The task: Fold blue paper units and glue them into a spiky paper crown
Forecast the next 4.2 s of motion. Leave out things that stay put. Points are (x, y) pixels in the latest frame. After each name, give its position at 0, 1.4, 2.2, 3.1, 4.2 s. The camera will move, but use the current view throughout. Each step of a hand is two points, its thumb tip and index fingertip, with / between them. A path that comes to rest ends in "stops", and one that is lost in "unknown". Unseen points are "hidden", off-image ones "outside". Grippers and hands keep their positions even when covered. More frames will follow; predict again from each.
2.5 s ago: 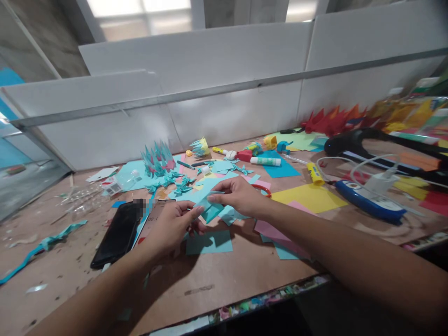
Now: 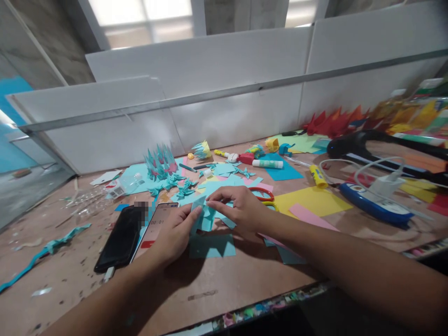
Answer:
light blue folded paper unit: (204, 215) (203, 212) (198, 208) (206, 213) (208, 204)
left hand: (204, 208)/(208, 217) (212, 213)/(212, 217) (204, 204)/(199, 202) (207, 206)/(207, 210) (210, 211)/(203, 205)
right hand: (209, 204)/(209, 207) (208, 200)/(211, 205) (207, 214)/(200, 197) (209, 210)/(203, 195) (214, 200)/(213, 194)

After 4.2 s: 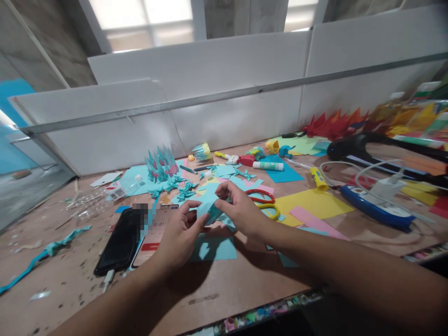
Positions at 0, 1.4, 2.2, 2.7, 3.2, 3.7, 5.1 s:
light blue folded paper unit: (209, 206) (215, 217) (215, 217) (212, 221) (212, 223) (212, 229) (214, 235)
left hand: (211, 213)/(204, 207) (214, 220)/(209, 207) (212, 222)/(213, 207) (212, 216)/(216, 206) (215, 220)/(218, 205) (212, 216)/(213, 208) (216, 220)/(212, 219)
right hand: (214, 202)/(214, 196) (215, 202)/(213, 201) (219, 208)/(210, 204) (221, 209)/(209, 210) (209, 213)/(210, 205) (209, 211)/(209, 207) (215, 218)/(212, 208)

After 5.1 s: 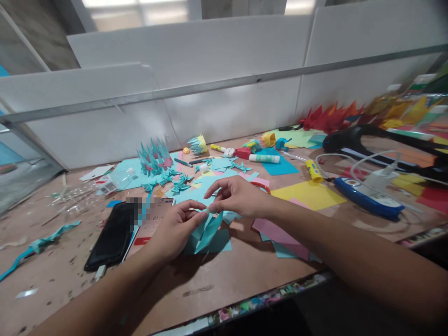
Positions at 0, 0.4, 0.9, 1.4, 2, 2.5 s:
light blue folded paper unit: (209, 228) (207, 226) (208, 217) (204, 218) (206, 212) (206, 201)
left hand: (211, 213)/(207, 212) (208, 209)/(204, 209) (202, 203)/(194, 205) (198, 200)/(188, 193) (200, 200)/(195, 208) (200, 200)/(195, 212)
right hand: (210, 211)/(207, 201) (208, 192)/(210, 195) (203, 202)/(204, 200) (200, 203)/(201, 203) (199, 213)/(209, 216) (203, 201)/(205, 199)

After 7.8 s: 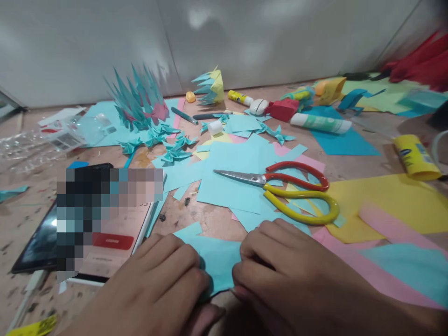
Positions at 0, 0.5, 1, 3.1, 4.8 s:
light blue folded paper unit: (221, 272) (221, 266) (221, 266) (241, 279) (242, 276)
left hand: (212, 288)/(203, 295) (205, 271)/(197, 282) (204, 270)/(198, 281) (218, 306)/(219, 313) (210, 315)/(228, 301)
right hand: (243, 274)/(252, 290) (246, 262)/(252, 279) (239, 264)/(250, 276) (269, 309)/(278, 326) (263, 268)/(260, 263)

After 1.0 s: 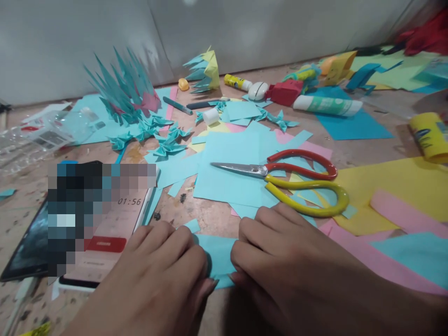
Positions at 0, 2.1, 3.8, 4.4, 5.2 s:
light blue folded paper unit: (221, 265) (243, 278) (243, 275) (235, 214) (221, 257)
left hand: (203, 270)/(196, 282) (218, 308)/(220, 314) (209, 319)/(229, 302) (240, 245)/(225, 255) (206, 244)/(206, 245)
right hand: (240, 262)/(252, 274) (273, 310)/(283, 327) (265, 266)/(263, 260) (232, 222)/(229, 198) unknown

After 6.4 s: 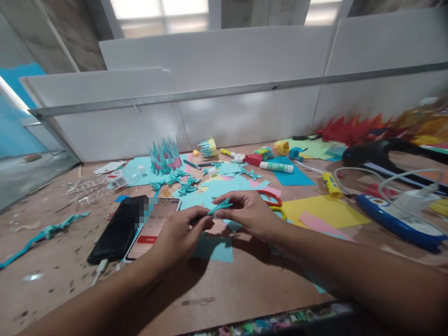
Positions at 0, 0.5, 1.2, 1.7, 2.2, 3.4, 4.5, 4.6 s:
light blue folded paper unit: (219, 207) (218, 205) (213, 215) (223, 222) (217, 221) (212, 212) stops
left hand: (212, 219)/(216, 222) (217, 215)/(216, 229) (219, 216)/(216, 222) (216, 214)/(214, 216) (221, 220)/(219, 216) (212, 217)/(217, 217) (212, 211)/(215, 208) (213, 212)/(213, 208)
right hand: (214, 214)/(215, 210) (220, 197)/(220, 210) (217, 210)/(213, 204) (221, 213)/(219, 210) (223, 216)/(217, 203) (219, 224)/(214, 217) (218, 222)/(215, 216) (219, 215)/(218, 219)

